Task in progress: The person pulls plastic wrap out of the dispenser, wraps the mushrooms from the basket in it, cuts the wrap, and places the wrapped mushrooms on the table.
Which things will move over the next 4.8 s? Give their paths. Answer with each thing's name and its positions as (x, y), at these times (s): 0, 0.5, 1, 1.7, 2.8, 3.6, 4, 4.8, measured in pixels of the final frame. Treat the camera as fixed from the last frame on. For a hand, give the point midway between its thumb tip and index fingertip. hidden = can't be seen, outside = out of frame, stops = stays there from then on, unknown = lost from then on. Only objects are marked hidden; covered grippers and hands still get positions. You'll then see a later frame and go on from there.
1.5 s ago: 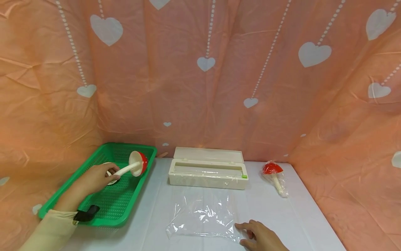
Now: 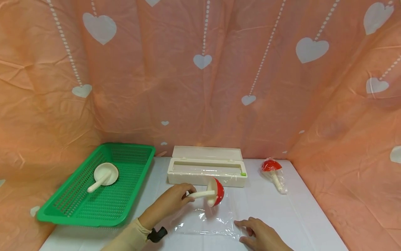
red-capped toy mushroom: (210, 193) (213, 201) (214, 208) (215, 207) (215, 206) (212, 204) stops
clear plastic wrap sheet: (204, 217) (204, 217) (204, 217) (206, 217) (207, 212) (200, 204) (202, 199) (206, 200)
left hand: (192, 198) (197, 206) (198, 212) (199, 212) (199, 211) (175, 221) (182, 195) (193, 203)
right hand: (233, 234) (232, 234) (235, 234) (235, 236) (229, 207) (224, 199) (222, 197) (222, 195)

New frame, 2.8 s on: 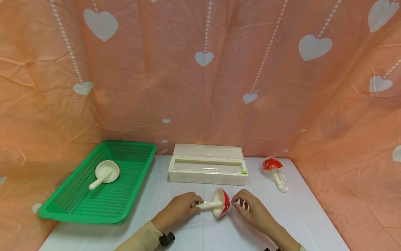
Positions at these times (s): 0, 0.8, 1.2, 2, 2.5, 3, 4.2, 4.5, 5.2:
red-capped toy mushroom: (216, 204) (213, 202) (213, 200) (213, 199) (212, 199) (210, 195) (215, 181) (215, 177) (216, 160)
clear plastic wrap sheet: (208, 210) (201, 202) (203, 197) (207, 198) (206, 197) (205, 194) (208, 181) (208, 177) (209, 165)
left hand: (200, 209) (176, 219) (183, 193) (193, 201) (191, 201) (189, 200) (192, 186) (192, 181) (193, 163)
right hand: (230, 205) (224, 198) (223, 195) (222, 193) (220, 194) (218, 196) (221, 183) (221, 178) (223, 163)

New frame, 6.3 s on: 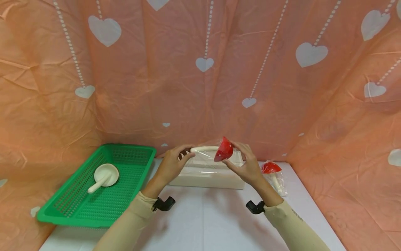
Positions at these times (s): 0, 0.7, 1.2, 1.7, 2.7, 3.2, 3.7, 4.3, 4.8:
red-capped toy mushroom: (217, 149) (219, 143) (220, 139) (221, 138) (221, 150) (217, 186) (216, 201) (213, 196) (211, 193)
clear plastic wrap sheet: (209, 155) (211, 149) (211, 146) (212, 145) (212, 153) (210, 182) (210, 193) (208, 194) (207, 194)
left hand: (193, 152) (194, 144) (195, 141) (195, 140) (194, 153) (192, 185) (192, 198) (193, 192) (191, 189)
right hand: (224, 152) (226, 146) (228, 142) (229, 141) (230, 154) (226, 188) (222, 202) (221, 194) (222, 192)

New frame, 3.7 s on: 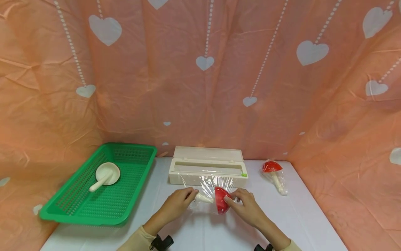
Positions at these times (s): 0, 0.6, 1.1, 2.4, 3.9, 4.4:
red-capped toy mushroom: (216, 199) (213, 194) (212, 190) (211, 191) (216, 192) (216, 192)
clear plastic wrap sheet: (211, 192) (209, 190) (207, 190) (212, 188) (223, 189) (223, 189)
left hand: (193, 196) (194, 191) (192, 188) (194, 192) (233, 174) (234, 174)
right hand: (223, 201) (221, 192) (223, 191) (225, 191) (239, 176) (238, 175)

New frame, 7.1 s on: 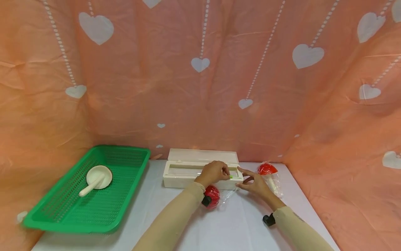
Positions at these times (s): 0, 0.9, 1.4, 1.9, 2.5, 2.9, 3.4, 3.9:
clear plastic wrap sheet: (219, 197) (219, 197) (219, 197) (219, 197) (219, 197) (219, 197) (213, 202) (212, 204)
green sliding cutter tab: (231, 177) (179, 174) (167, 172) stops
left hand: (226, 178) (175, 176) (163, 173) (183, 177) (184, 187) (191, 201) (198, 206) (198, 204)
right hand: (235, 177) (235, 177) (235, 177) (238, 179) (237, 189) (233, 196) (223, 202) (216, 201)

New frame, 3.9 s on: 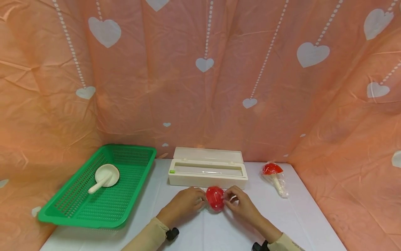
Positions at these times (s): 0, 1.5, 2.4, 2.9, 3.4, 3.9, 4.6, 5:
left hand: (203, 202) (219, 195) (213, 189) (199, 199) (199, 201) (201, 195) (201, 196) (196, 206)

